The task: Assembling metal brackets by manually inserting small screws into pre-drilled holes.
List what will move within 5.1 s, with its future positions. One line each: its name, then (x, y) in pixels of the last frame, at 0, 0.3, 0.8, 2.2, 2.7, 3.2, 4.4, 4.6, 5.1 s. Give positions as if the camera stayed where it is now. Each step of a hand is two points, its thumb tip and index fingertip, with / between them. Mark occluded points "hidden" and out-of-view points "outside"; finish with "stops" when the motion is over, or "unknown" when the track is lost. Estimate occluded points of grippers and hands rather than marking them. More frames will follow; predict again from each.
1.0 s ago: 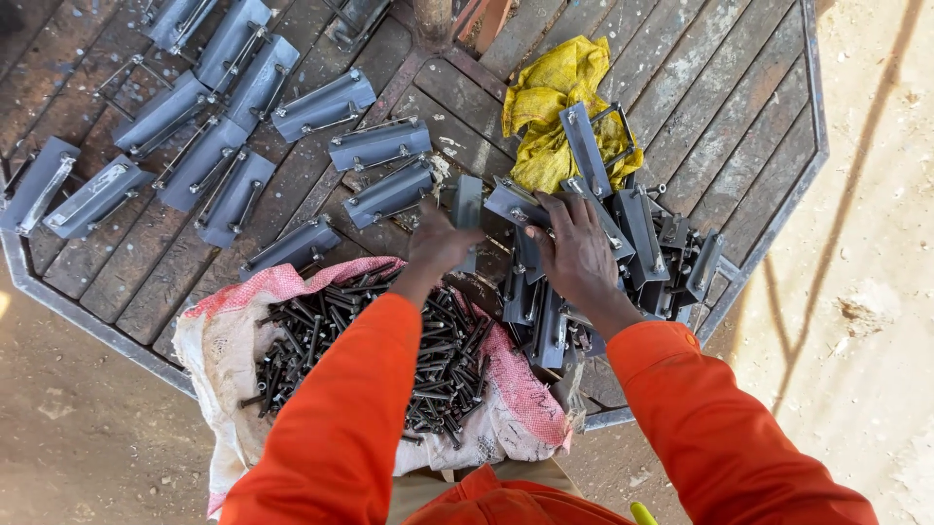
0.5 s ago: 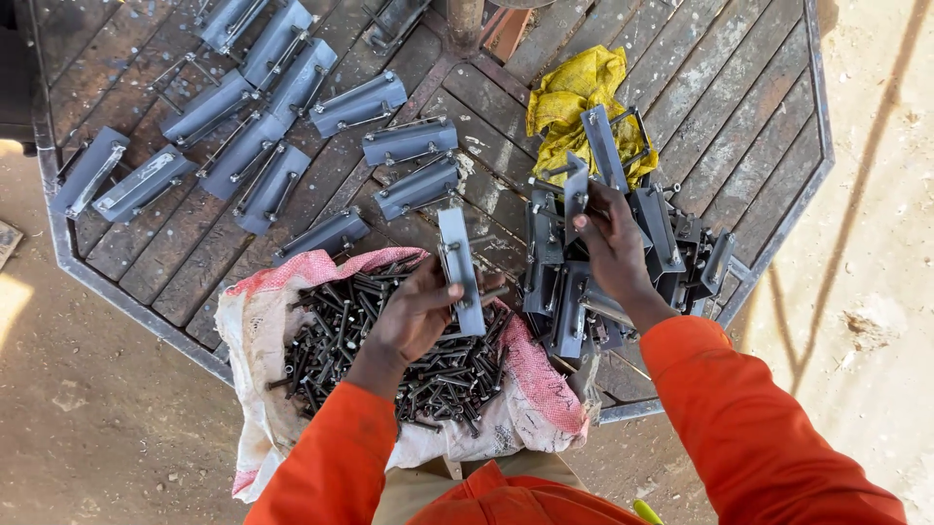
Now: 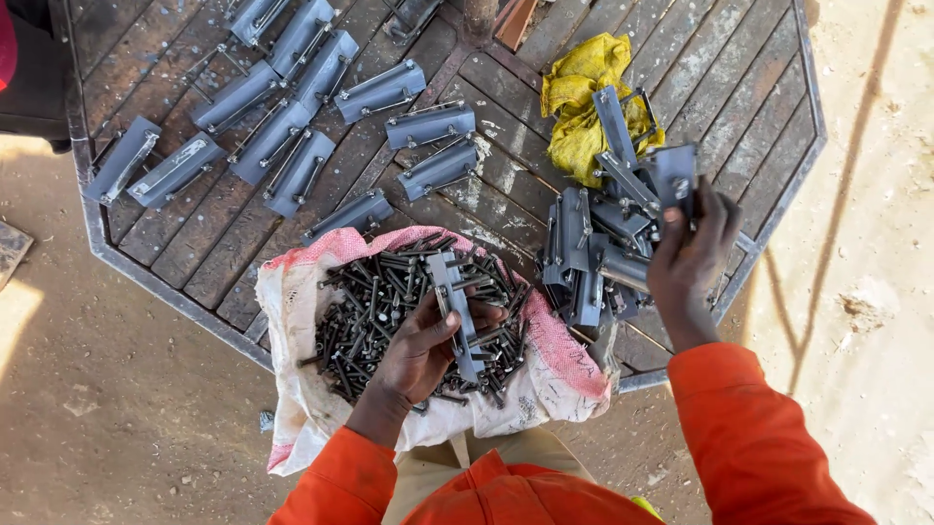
grey metal angle bracket with screws: (455, 315) (441, 351) (351, 401) (269, 487) (279, 485) (333, 470) (341, 479) (337, 484) (332, 484)
grey metal bracket with white markings: (674, 181) (676, 211) (651, 241) stops
left hand: (459, 314)/(474, 287) (432, 341)/(465, 323) (359, 367)/(378, 381) (275, 450)/(294, 463) (288, 449)/(304, 463) (344, 433)/(357, 450) (360, 449)/(364, 459) (360, 452)/(365, 463) (352, 452)/(359, 463)
right hand: (675, 209)/(703, 176) (667, 234)/(698, 222) (551, 328)/(555, 327) (550, 344)/(548, 348) (501, 381)/(519, 372) (499, 385)/(508, 375) (500, 393)/(503, 383) (503, 386)/(511, 379) (528, 386)/(524, 389)

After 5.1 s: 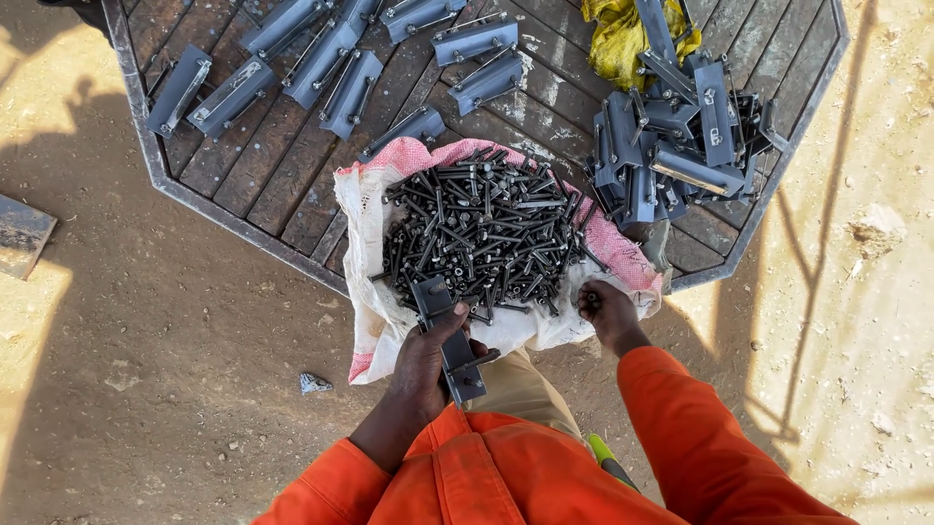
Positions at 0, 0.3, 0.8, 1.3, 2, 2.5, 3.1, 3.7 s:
grey metal angle bracket with screws: (448, 340) (449, 340) (461, 344) (457, 330) (435, 334) (423, 335) (450, 321) (519, 291)
small dark screw: hidden hidden (561, 299) (504, 301) (466, 305) (462, 317) (476, 294) (549, 282)
left hand: (466, 307)/(467, 324) (458, 301)/(470, 322) (463, 301)/(483, 328) (463, 292)/(484, 315) (446, 298)/(469, 317) (446, 312)/(453, 330) (453, 278)/(456, 289) (521, 252)/(540, 273)
right hand: (590, 285)/(586, 289) (561, 294)/(563, 286) (557, 298)/(563, 291) (516, 307)/(514, 291) (481, 311)/(482, 297) (473, 300)/(503, 345) (493, 296)/(489, 290) (559, 291)/(559, 285)

